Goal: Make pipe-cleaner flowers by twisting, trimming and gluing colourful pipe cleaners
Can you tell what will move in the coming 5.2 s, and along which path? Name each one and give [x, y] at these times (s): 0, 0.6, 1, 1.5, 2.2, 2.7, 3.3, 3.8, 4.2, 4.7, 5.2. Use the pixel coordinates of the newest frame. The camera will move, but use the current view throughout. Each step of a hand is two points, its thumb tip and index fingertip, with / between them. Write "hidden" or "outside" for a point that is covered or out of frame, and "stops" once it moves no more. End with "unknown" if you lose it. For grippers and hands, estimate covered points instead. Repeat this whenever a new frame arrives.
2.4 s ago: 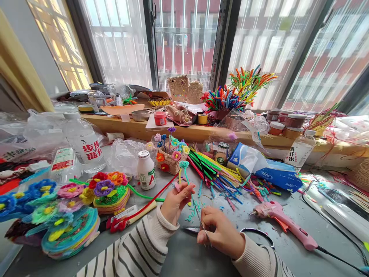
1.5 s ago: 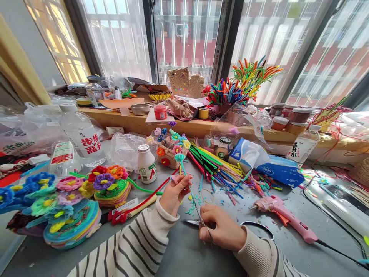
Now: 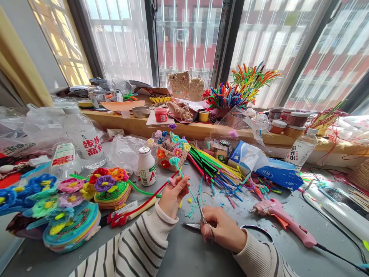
right hand: [204, 230]/[207, 241] [195, 236]/[213, 239] [201, 228]/[207, 237] [197, 239]/[210, 239] [200, 234]/[203, 237] [194, 234]/[210, 237] [195, 225]/[209, 235] [191, 235]/[205, 238] [191, 232]/[209, 238] [194, 228]/[209, 236] [196, 234]/[208, 238]

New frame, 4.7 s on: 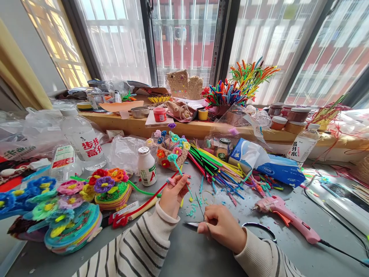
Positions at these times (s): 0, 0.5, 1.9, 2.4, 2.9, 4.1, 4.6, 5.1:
teal pipe-cleaner flower: [179, 169] [183, 170] [184, 170] [187, 171] [190, 173] [189, 172] [186, 170] [181, 173]
left hand: [188, 178]/[186, 177] [192, 181]/[190, 181] [190, 180]/[192, 184] [194, 183]/[193, 186] [194, 183]/[194, 187] [194, 182]/[193, 187] [190, 181]/[190, 184] [190, 180]/[186, 187]
right hand: [195, 227]/[211, 234] [198, 233]/[210, 236] [195, 229]/[212, 234] [194, 230]/[213, 234] [198, 235]/[210, 235] [199, 234]/[211, 237] [199, 236]/[208, 236] [202, 228]/[208, 236]

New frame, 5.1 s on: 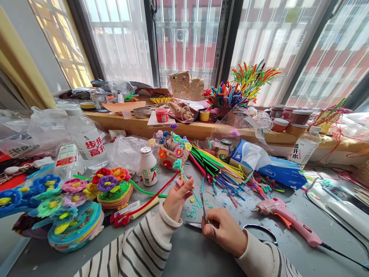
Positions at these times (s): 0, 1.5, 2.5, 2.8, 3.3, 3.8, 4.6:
teal pipe-cleaner flower: [183, 173] [187, 172] [185, 171] [189, 173] [184, 171] [184, 172] [196, 178]
small metal scissors: [206, 217] [204, 220] [204, 220] [203, 220] [204, 219] [206, 220] [220, 195]
left hand: [192, 180]/[188, 187] [193, 181]/[194, 190] [191, 180]/[192, 187] [194, 182]/[195, 190] [190, 179]/[191, 186] [189, 178]/[190, 185] [203, 191]/[199, 194]
right hand: [203, 228]/[209, 237] [210, 238]/[209, 252] [207, 235]/[209, 246] [205, 239]/[210, 247] [204, 237]/[210, 244] [210, 235]/[206, 248] [213, 195]/[209, 208]

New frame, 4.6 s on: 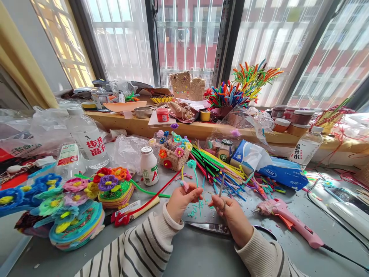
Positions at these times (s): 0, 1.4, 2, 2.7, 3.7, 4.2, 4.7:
teal pipe-cleaner flower: [196, 178] [211, 178] [208, 176] stops
small metal scissors: [220, 195] [210, 207] stops
left hand: [203, 191]/[200, 194] [208, 199]/[206, 205] [208, 202]/[205, 207] [208, 200]/[206, 206] [208, 203]/[206, 209] stops
right hand: [213, 195]/[210, 208] [210, 219]/[204, 226] [208, 216]/[206, 226] [206, 217]/[210, 234] [214, 219]/[210, 234] [209, 217]/[215, 231] [211, 216]/[212, 233]

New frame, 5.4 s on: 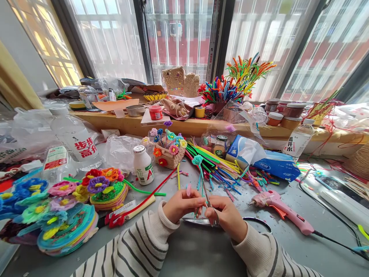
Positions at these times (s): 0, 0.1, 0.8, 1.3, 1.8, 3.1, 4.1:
teal pipe-cleaner flower: [201, 173] [201, 173] [205, 174] [205, 176] [207, 177] stops
left hand: [205, 201]/[202, 207] [204, 201]/[202, 206] [202, 194]/[198, 200] [205, 198]/[199, 203] [205, 197]/[200, 202] [206, 199]/[201, 204] [205, 200]/[201, 206]
right hand: [205, 211]/[209, 226] [205, 210]/[210, 225] [207, 209]/[209, 226] [206, 208]/[205, 222] [208, 205]/[201, 221] [204, 202]/[213, 219] [207, 201]/[211, 219]

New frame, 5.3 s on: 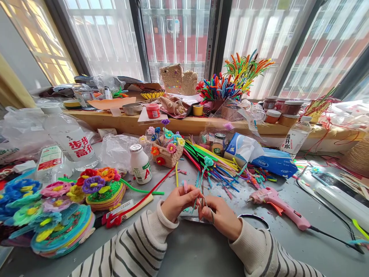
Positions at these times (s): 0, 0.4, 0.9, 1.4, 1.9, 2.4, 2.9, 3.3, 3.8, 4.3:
teal pipe-cleaner flower: [204, 173] [200, 172] [203, 172] [202, 173] [202, 173] [199, 175] [194, 176] [193, 177] [199, 176] [200, 178]
right hand: [203, 210]/[203, 221] [197, 207]/[212, 218] [205, 208]/[201, 219] [203, 211]/[206, 218] [202, 209]/[206, 220] [195, 213]/[210, 220] [195, 213]/[212, 221] [196, 214]/[211, 223] [204, 210]/[205, 221] [203, 209]/[205, 224]

